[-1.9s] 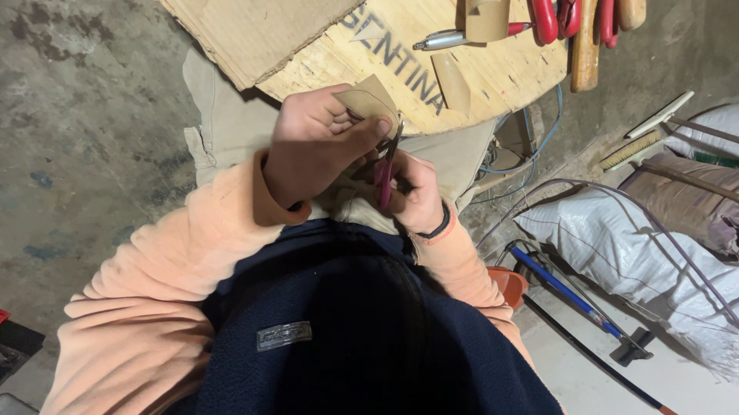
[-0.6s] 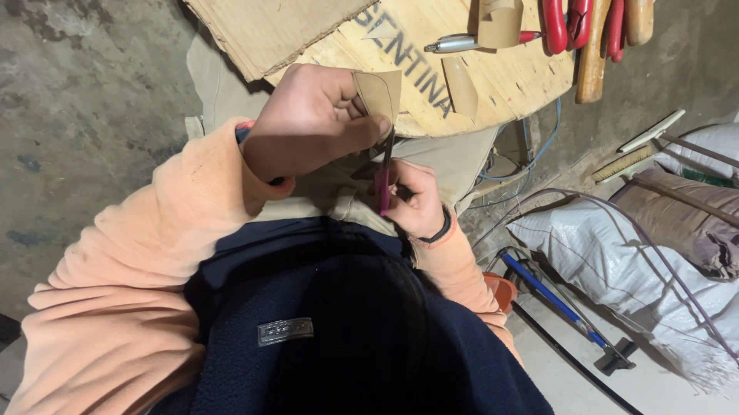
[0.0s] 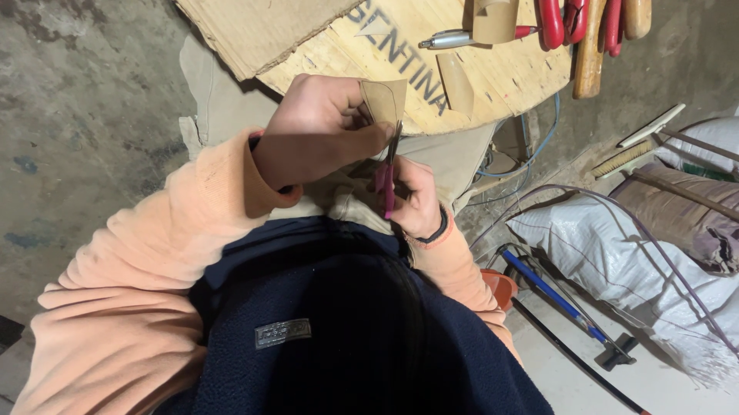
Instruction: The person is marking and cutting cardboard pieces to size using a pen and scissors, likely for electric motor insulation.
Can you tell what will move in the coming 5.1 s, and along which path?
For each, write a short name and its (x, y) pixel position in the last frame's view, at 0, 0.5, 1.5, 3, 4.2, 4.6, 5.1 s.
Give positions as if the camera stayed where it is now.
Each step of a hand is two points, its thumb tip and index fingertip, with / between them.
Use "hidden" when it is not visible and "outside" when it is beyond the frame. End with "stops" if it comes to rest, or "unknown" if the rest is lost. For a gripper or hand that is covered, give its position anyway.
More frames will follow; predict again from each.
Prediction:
small brown cardboard piece with pen outline: (385, 105) (383, 106) (385, 116) (384, 116) (380, 120) (384, 130) (385, 129)
left hand: (390, 133)/(392, 129) (387, 136)/(388, 132) (378, 148)/(377, 139) (376, 150)/(379, 144) (380, 131)/(379, 137) (383, 148)/(378, 154) (382, 147)/(385, 153)

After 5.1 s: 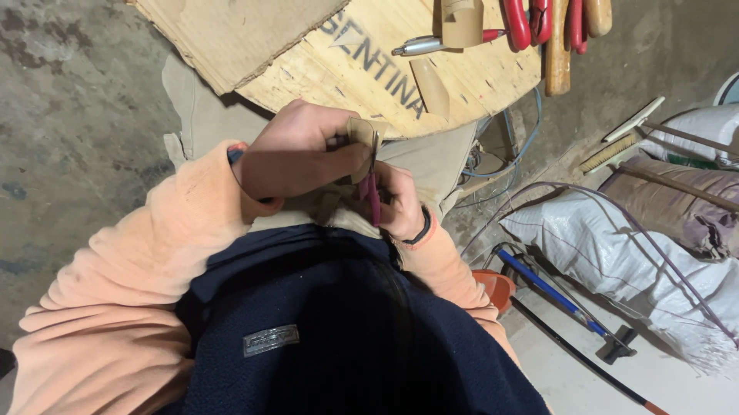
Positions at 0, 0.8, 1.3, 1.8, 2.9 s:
small brown cardboard piece with pen outline: (363, 138) (360, 141) (359, 141) (356, 142) (348, 148)
left hand: (360, 156)/(364, 161) (359, 159)/(365, 163) (358, 157)/(364, 161) (357, 161)/(359, 167) (342, 174)/(337, 173)

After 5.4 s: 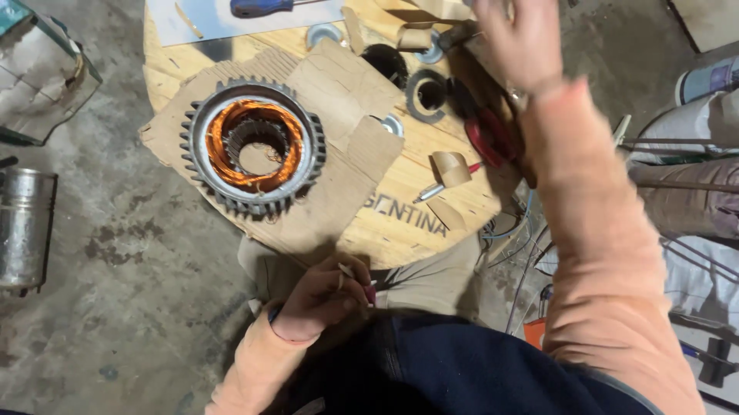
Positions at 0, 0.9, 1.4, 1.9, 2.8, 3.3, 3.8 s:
pink-handled scissors: (363, 286) (379, 296) (381, 296) (382, 303) (383, 309) stops
small brown cardboard piece with pen outline: hidden (377, 291) (351, 257) (360, 287) hidden hidden hidden
left hand: (358, 308)/(365, 310) (383, 335)/(387, 332) (355, 268)/(342, 259) (359, 293)/(360, 299) (367, 296)/(365, 310) (369, 301)/(366, 318) (365, 301)/(365, 316)
right hand: (479, 2)/outside (381, 311)/(380, 299) (392, 316)/(388, 304) (391, 325)/(372, 317) (393, 337)/(370, 314) (393, 340)/(368, 313) (390, 340)/(375, 321)

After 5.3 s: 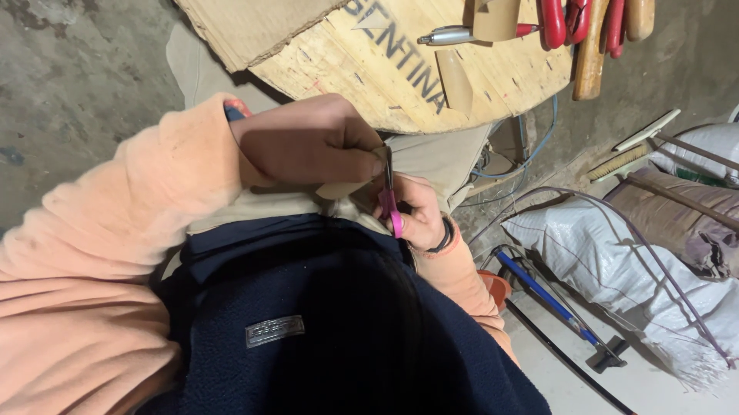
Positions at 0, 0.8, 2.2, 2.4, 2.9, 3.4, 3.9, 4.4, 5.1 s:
pink-handled scissors: (389, 194) (448, 172) (372, 162) stops
small brown cardboard piece with pen outline: (351, 183) (373, 143) (363, 92) (361, 87) (371, 93) (369, 93) (370, 92) (374, 100) (373, 99)
left hand: (370, 169)/(368, 182) (363, 163)/(354, 159) (355, 121)/(352, 122) (354, 111)/(348, 111) (363, 107)/(347, 114) (360, 113)/(349, 118) (358, 119)/(352, 118) (363, 121)/(355, 125) (364, 125)/(356, 129)
right hand: (390, 226)/(380, 211) (406, 209)/(386, 161) (359, 181)/(362, 161) (359, 181)/(354, 170) (363, 172)/(356, 167) (364, 184)/(362, 171) (370, 180)/(367, 177) stops

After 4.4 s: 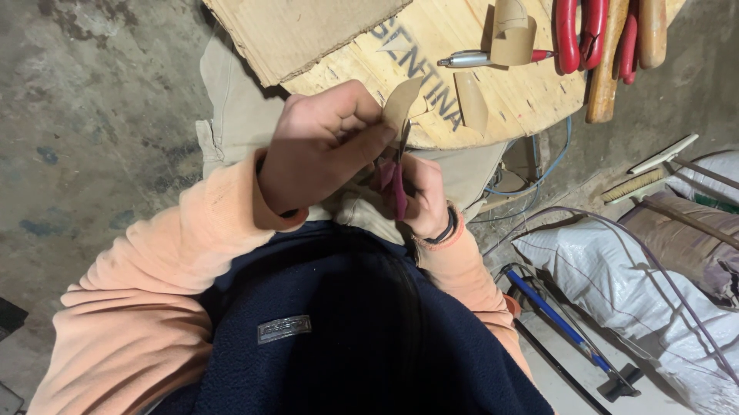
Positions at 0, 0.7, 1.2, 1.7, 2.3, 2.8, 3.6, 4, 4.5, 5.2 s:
small brown cardboard piece with pen outline: (398, 110) (397, 109) (400, 118) (393, 120) (396, 132) (391, 131) (393, 129) (396, 136) (395, 138) (399, 143)
left hand: (386, 130)/(378, 133) (387, 134)/(378, 138) (389, 143)/(383, 145) (387, 136)/(379, 147) (391, 135)/(382, 143) (387, 133)/(377, 138) (390, 132)/(381, 135) (392, 136)/(386, 145) (390, 139)/(386, 149) (389, 143)/(392, 165)
right hand: (387, 192)/(381, 178) (387, 191)/(381, 182) (390, 193)/(390, 184) (386, 191)/(383, 185) (410, 212)/(387, 187) (386, 199)/(383, 187) (405, 205)/(385, 187) (420, 214)/(384, 187) (410, 208)/(384, 185) (408, 196)/(385, 192)

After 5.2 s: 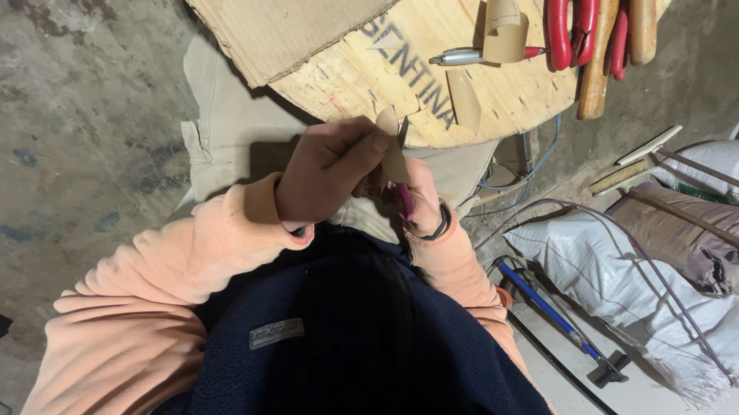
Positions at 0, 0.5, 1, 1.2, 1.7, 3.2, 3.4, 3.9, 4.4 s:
pink-handled scissors: (401, 169) (397, 168) (395, 166) (395, 165) (392, 165) (384, 166) (389, 163) (440, 173) (387, 181)
small brown cardboard piece with pen outline: (391, 143) (388, 142) (389, 143) (387, 144) (387, 147) (388, 148) (383, 147) (355, 114) outside
left hand: (382, 143)/(385, 165) (378, 143)/(380, 165) (377, 143)/(380, 167) (376, 142)/(384, 162) (374, 143)/(380, 166) (375, 145)/(383, 169) (370, 144)/(372, 169) (363, 125)/(380, 125) (317, 38)/(299, 34)
right hand: (402, 197)/(378, 191) (405, 203)/(379, 188) (402, 204)/(378, 191) (406, 208)/(377, 190) (396, 200)/(375, 187) (381, 198)/(368, 154) (382, 198)/(370, 147) (413, 186)/(405, 168) (377, 187)/(376, 180)

